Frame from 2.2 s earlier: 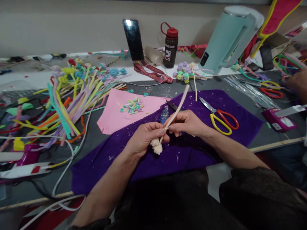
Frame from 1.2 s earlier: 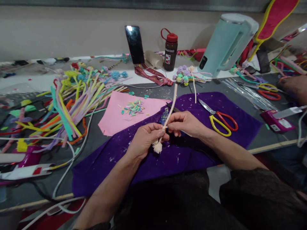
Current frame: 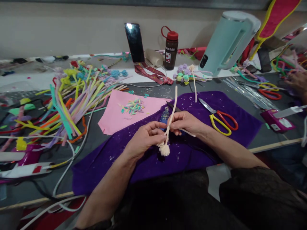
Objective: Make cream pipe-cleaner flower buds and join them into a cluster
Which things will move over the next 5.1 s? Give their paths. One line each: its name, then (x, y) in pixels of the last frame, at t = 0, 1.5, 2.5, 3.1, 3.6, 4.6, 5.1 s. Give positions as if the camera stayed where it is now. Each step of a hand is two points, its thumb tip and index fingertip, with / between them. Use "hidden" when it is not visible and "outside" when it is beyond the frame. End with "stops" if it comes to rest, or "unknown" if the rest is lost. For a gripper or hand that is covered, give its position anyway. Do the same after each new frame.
cream pipe-cleaner bud cluster: (168, 128) (162, 116) (167, 123) (167, 123) (166, 120) (162, 117) (164, 122)
left hand: (167, 137)/(167, 128) (163, 115)/(163, 117) (167, 120)/(165, 124) (168, 120)/(164, 122) (166, 121)/(164, 121) (163, 116)/(163, 115) (166, 121)/(165, 121)
right hand: (170, 128)/(169, 127) (169, 117)/(167, 114) (168, 124)/(167, 119) (168, 122)/(166, 118) (168, 119)/(167, 121) (167, 124)/(164, 124) (172, 126)/(170, 124)

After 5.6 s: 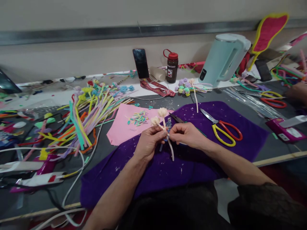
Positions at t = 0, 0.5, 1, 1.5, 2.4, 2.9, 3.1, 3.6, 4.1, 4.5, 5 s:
cream pipe-cleaner bud cluster: (167, 134) (165, 132) (167, 135) (166, 136) (157, 128) stops
single cream pipe-cleaner bud with stem: (195, 94) (195, 94) (195, 94) (195, 94) (196, 97) (167, 128) (167, 129) (164, 131) (158, 130) (157, 130) (156, 130)
left hand: (168, 133)/(167, 131) (168, 133)/(166, 134) (169, 134)/(169, 137) (168, 134)/(167, 139) (158, 125)/(159, 128) (157, 125)/(157, 128) (157, 125)/(157, 128) (156, 126)/(154, 126) stops
right hand: (171, 137)/(172, 139) (169, 138)/(169, 137) (168, 132)/(168, 131) (167, 133)/(167, 134) (193, 91)/(192, 96) (168, 136)/(168, 137) (168, 133)/(169, 135) (164, 136)/(164, 139) (157, 140)/(157, 142) (156, 140)/(161, 145) (155, 138)/(159, 143)

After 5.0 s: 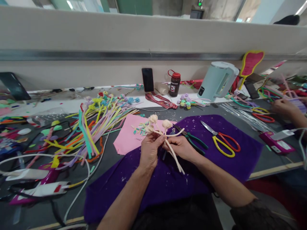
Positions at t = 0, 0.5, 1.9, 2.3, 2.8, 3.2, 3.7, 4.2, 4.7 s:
right hand: (165, 147)/(167, 151) (183, 128)/(181, 127) (184, 122)/(182, 125) (187, 117)/(186, 121) (175, 138)/(172, 134) (178, 131)/(176, 131) (168, 140)/(168, 140) (167, 138)/(166, 141) (168, 137)/(168, 141)

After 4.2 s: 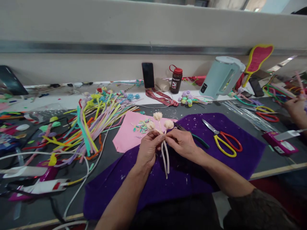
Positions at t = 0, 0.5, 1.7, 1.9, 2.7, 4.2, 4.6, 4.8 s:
left hand: (165, 136)/(161, 137) (164, 134)/(161, 136) (166, 137)/(165, 138) (166, 137)/(165, 138) (169, 138)/(168, 141) (169, 139)/(168, 139) (169, 139)/(168, 140) (169, 139)/(167, 141)

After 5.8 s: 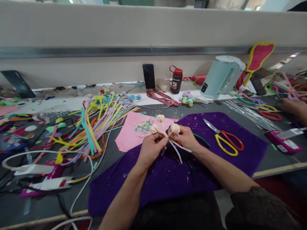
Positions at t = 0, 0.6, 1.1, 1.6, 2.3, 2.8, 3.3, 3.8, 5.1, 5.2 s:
cream pipe-cleaner bud cluster: (168, 138) (165, 136) (166, 135) (165, 137) (170, 144) (166, 137) (160, 132) (162, 132) (177, 153) (176, 154)
single cream pipe-cleaner bud with stem: (167, 139) (165, 136) (166, 136) (166, 138) (172, 146) (167, 138) (160, 133) (163, 133) (177, 153) (176, 154)
left hand: (169, 139)/(168, 142) (165, 136)/(163, 139) (165, 136)/(164, 138) (165, 140)/(165, 143) (172, 147)/(171, 148) (168, 139)/(165, 142) (162, 134)/(160, 135) (164, 134)/(160, 134) (172, 146)/(174, 138) (173, 150)/(175, 141)
right hand: (170, 137)/(170, 136) (168, 138)/(168, 140) (169, 137)/(171, 140) (170, 143)/(170, 142) (171, 141)/(172, 143) (169, 136)/(165, 132) (165, 136)/(161, 136) (166, 136)/(163, 135) (181, 154)/(178, 155) (181, 155)/(179, 156)

